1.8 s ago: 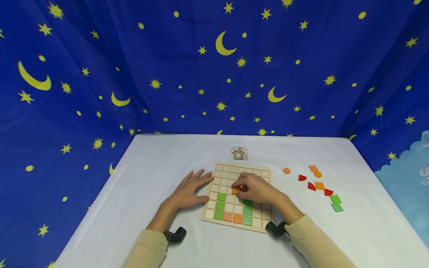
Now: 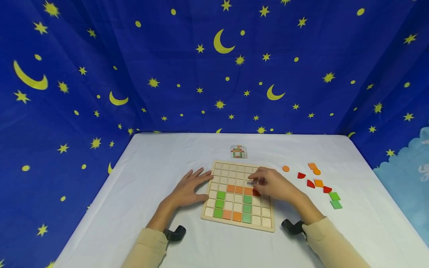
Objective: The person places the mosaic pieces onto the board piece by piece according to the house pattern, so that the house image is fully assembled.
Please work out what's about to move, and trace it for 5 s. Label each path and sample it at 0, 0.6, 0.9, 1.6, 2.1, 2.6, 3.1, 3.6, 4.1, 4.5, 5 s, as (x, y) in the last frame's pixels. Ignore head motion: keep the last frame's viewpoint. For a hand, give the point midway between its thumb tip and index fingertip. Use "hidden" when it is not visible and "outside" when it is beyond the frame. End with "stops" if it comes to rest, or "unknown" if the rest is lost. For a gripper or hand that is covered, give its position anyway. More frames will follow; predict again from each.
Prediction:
bright orange square tile: (318, 183) (318, 183) (318, 183) (318, 183) (319, 182) (316, 181) (302, 181) (285, 180) (272, 182) (267, 184) (258, 183)
right hand: (249, 183) (269, 183) (281, 182) (308, 180) (317, 182) (313, 181) (299, 181) (283, 181) (270, 182) (265, 184) (256, 184)

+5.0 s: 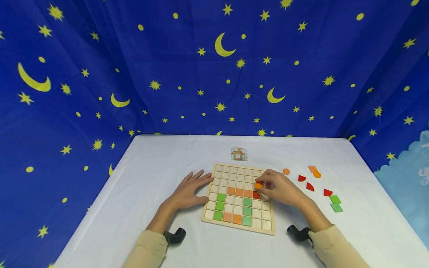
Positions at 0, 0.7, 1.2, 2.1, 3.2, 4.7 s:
bright orange square tile: (258, 185) (241, 186) (228, 189) (222, 190) stops
right hand: (256, 186) (238, 187) (224, 189) (220, 190) (259, 178) (296, 180)

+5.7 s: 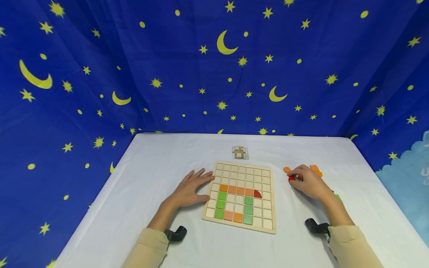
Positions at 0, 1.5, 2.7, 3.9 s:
red quarter-circle tile: (292, 179) (266, 178) (235, 181) (215, 186)
right hand: (287, 179) (263, 180) (231, 183) (212, 187)

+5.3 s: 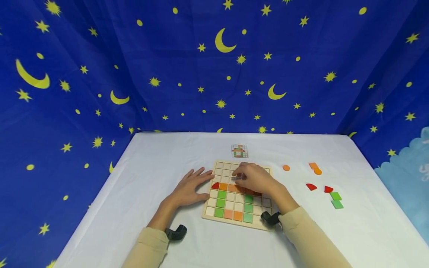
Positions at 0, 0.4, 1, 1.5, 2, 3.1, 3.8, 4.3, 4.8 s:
lime green square tile: (336, 197) (336, 197) (336, 197) (335, 196) (335, 195) (330, 195) (307, 189) (293, 186) (281, 183)
right hand: (232, 180) (251, 178) (280, 184) (301, 190) (328, 195) (328, 197) (306, 189) (292, 186) (280, 184)

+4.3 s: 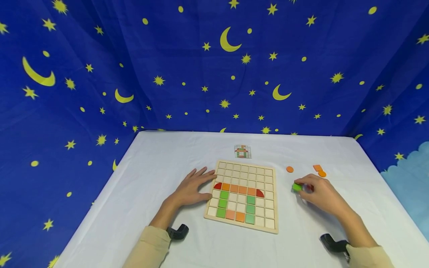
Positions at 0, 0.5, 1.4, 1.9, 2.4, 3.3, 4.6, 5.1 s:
lime green square tile: (297, 188) (284, 184) (264, 181) (255, 179) (247, 181) (243, 182) stops
right hand: (295, 188) (283, 185) (261, 182) (253, 180) (244, 181) (250, 181) (311, 195) (333, 207)

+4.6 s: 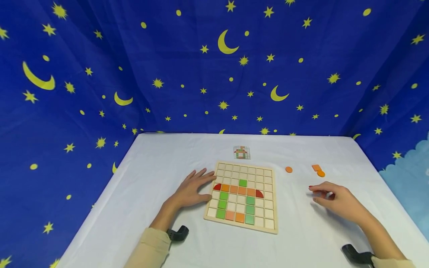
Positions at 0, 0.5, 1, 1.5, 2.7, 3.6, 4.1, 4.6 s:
mint green square tile: hidden (342, 207) (342, 208) (321, 197) (270, 183) (242, 179) (234, 181) (235, 181)
right hand: (310, 195) (332, 206) (336, 209) (317, 198) (266, 184) (239, 179) (230, 182) (241, 179)

